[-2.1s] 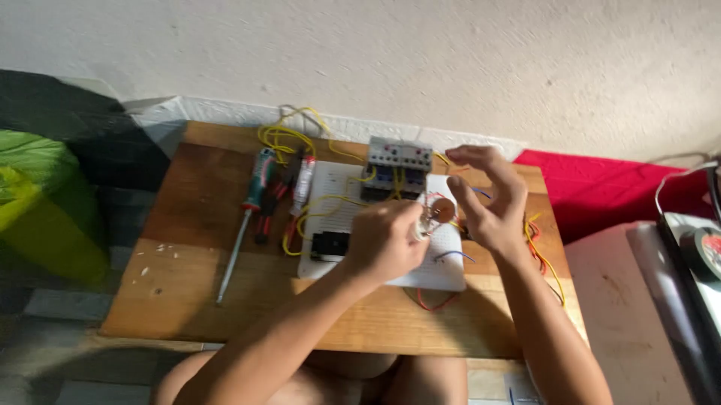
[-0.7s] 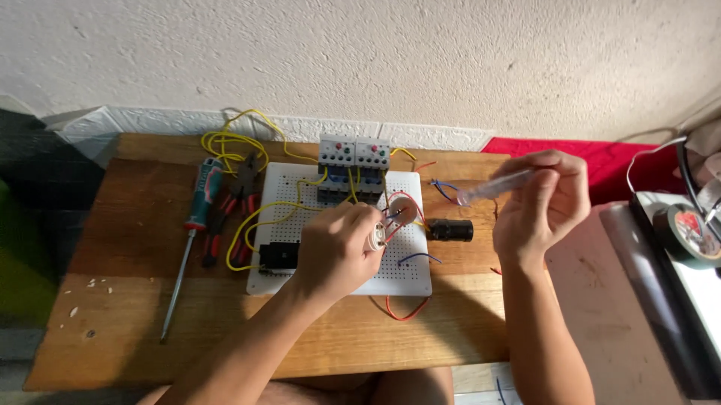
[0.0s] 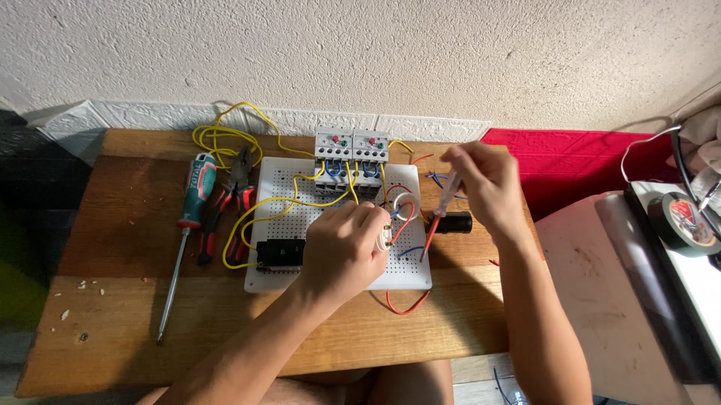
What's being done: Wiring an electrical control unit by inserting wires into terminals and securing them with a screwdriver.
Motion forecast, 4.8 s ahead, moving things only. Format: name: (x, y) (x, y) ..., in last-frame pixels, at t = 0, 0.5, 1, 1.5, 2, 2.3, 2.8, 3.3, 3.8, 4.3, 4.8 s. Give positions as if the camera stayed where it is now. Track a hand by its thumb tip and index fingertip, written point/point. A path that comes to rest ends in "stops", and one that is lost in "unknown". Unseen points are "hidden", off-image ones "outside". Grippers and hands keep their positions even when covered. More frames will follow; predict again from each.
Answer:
green and red handled screwdriver: (187, 226) (187, 226) (187, 226) (190, 231) (542, 53) (575, 180) (573, 193) (530, 193) (527, 193) (529, 189) (521, 192)
clear and red tester screwdriver: (440, 210) (410, 227) (413, 225) (417, 224) stops
left hand: (372, 232)/(384, 226) (378, 239)/(386, 229) (380, 237)/(382, 231) (388, 237)/(380, 237) (372, 235)/(380, 229) (364, 231)/(378, 231) (354, 238)/(371, 227) (353, 239)/(370, 230) (354, 239)/(368, 232) (359, 234)/(373, 226) (354, 236)/(365, 225)
right hand: (449, 149)/(440, 159) (408, 177)/(409, 172) (253, 162)/(237, 137) (196, 190)/(175, 192) (623, 92)/(642, 48) (686, 155)/(684, 125) (695, 177)/(705, 150) (647, 176)/(687, 146) (644, 175)/(682, 147) (648, 169)/(681, 144) (638, 185)/(661, 133)

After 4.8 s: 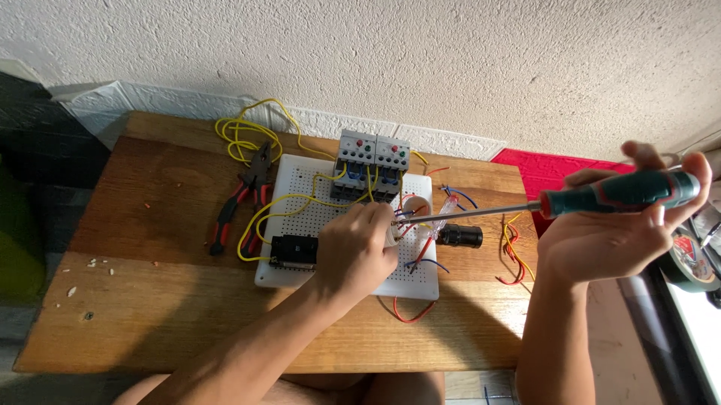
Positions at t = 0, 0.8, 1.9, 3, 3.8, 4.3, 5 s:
green and red handled screwdriver: (543, 205) (539, 203) (528, 183) (521, 177) (521, 178) (519, 173) (520, 202)
left hand: (371, 234)/(385, 224) (359, 227)/(379, 225) (361, 225)/(376, 224) (359, 228)/(376, 225) (360, 222)/(376, 224) (363, 228)/(377, 226) (378, 222)/(381, 216)
right hand: (660, 207)/(685, 160) (674, 211)/(675, 157) (642, 174)/(660, 133) (628, 168)/(642, 131) (614, 164)/(628, 133) (596, 157)/(618, 126) (553, 155)/(565, 132)

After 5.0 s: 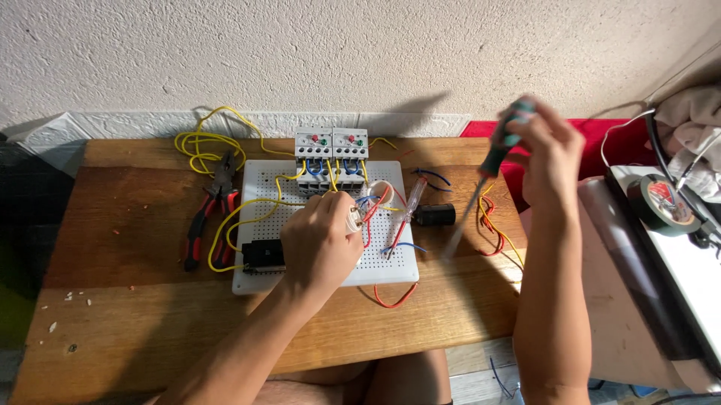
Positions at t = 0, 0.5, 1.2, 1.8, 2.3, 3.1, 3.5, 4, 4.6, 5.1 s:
green and red handled screwdriver: (486, 175) (458, 210) stops
left hand: (347, 216)/(348, 211) (349, 220)/(349, 213) (352, 217)/(353, 214) (366, 223)/(367, 211) (362, 212)/(360, 209) (360, 209)/(365, 205) (364, 211)/(363, 183) (356, 234)/(360, 171) (350, 232)/(355, 170) (367, 226)/(370, 180)
right hand: (512, 123)/(521, 98) (452, 173)/(462, 158) (454, 144)/(454, 131) (375, 205)/(375, 197) (369, 203)/(370, 197) (371, 200)/(375, 198) (375, 194)/(379, 186) (381, 186)/(371, 192) (377, 194)/(378, 192) (382, 191)/(379, 190)

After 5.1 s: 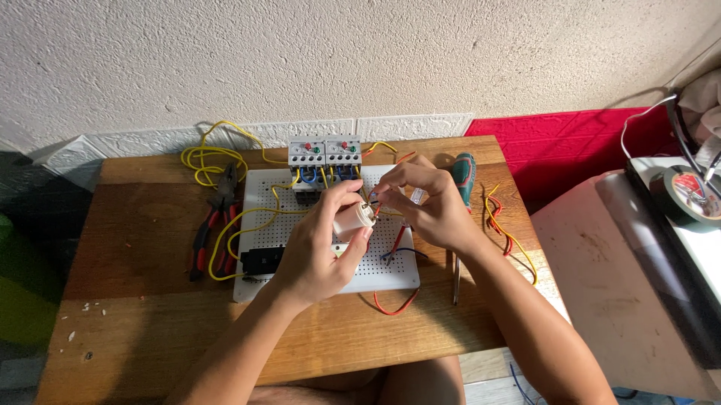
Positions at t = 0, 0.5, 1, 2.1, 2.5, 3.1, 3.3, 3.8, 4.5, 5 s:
left hand: (362, 229)/(362, 182) (361, 230)/(356, 188) (361, 231)/(355, 186) (366, 229)/(355, 183) (366, 227)/(353, 183) (366, 229)/(357, 186) (367, 229)/(356, 188) (369, 228)/(364, 206) (367, 219)/(365, 198) (355, 220)/(362, 182)
right hand: (377, 193)/(374, 192) (378, 199)/(371, 200) (376, 202)/(372, 204) (371, 199)/(371, 200) (373, 200)/(372, 200) (373, 199)/(373, 203) (373, 200)/(373, 203) (376, 197)/(376, 204) (374, 200)/(375, 198) (374, 211)/(378, 195)

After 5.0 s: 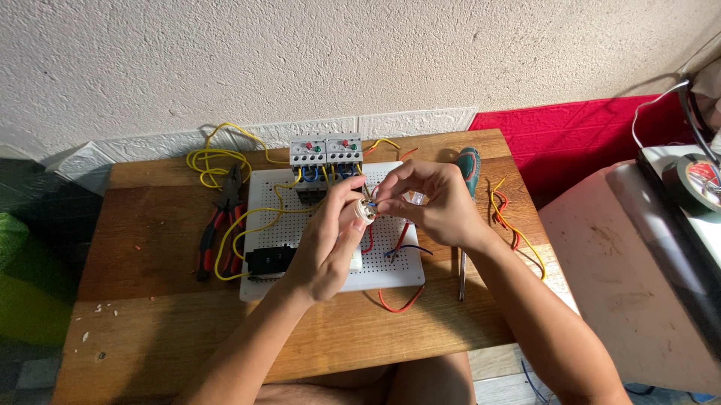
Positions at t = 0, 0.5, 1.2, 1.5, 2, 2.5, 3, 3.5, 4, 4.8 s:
green and red handled screwdriver: (470, 196) (470, 196) (470, 196) (470, 196) (470, 196) (470, 196) (470, 196) (463, 207) (501, 160) (461, 159)
white lamp socket: (359, 213) (354, 220) (339, 227) stops
short blue socket wire: (374, 204) (370, 208) (359, 216) (358, 215) (362, 214) (362, 215) (368, 217) (365, 219) (367, 221) hidden
left hand: (356, 218)/(362, 181) (371, 226)/(372, 201) (361, 220)/(353, 201) (354, 216)/(344, 193) (354, 220)/(346, 193) (357, 220)/(346, 189) (354, 224)/(353, 201) (353, 226)/(352, 211) (355, 226)/(354, 210) (350, 220)/(359, 213)
right hand: (375, 209)/(378, 193) (366, 214)/(376, 199) (358, 222)/(373, 211) (354, 222)/(369, 213) (364, 219)/(365, 206) (360, 220)/(369, 207) (452, 149)/(467, 135) (451, 164)/(469, 150) (571, 85)/(565, 73) (570, 128)/(581, 89)

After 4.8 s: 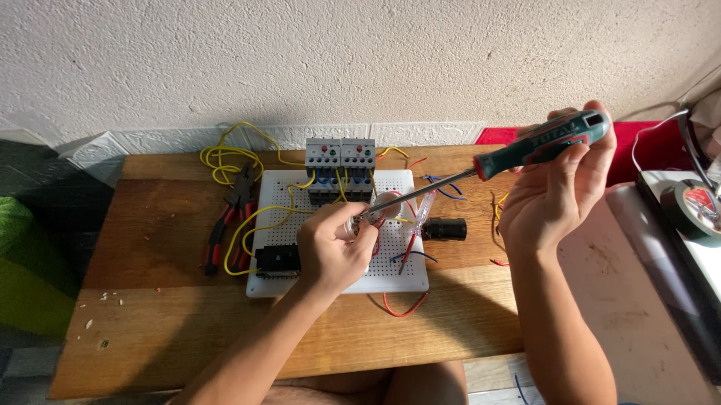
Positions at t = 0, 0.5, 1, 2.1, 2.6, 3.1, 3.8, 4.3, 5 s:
left hand: (362, 222)/(371, 216) (361, 223)/(370, 217) (362, 220)/(373, 219) (359, 225)/(363, 193) stops
right hand: (581, 146)/(592, 110) (586, 145)/(593, 110) (579, 146)/(594, 111) (588, 137)/(606, 106) (591, 144)/(599, 102) (582, 151)/(593, 96) (578, 144)/(591, 92) (598, 141)/(598, 101) (569, 142)/(602, 88)

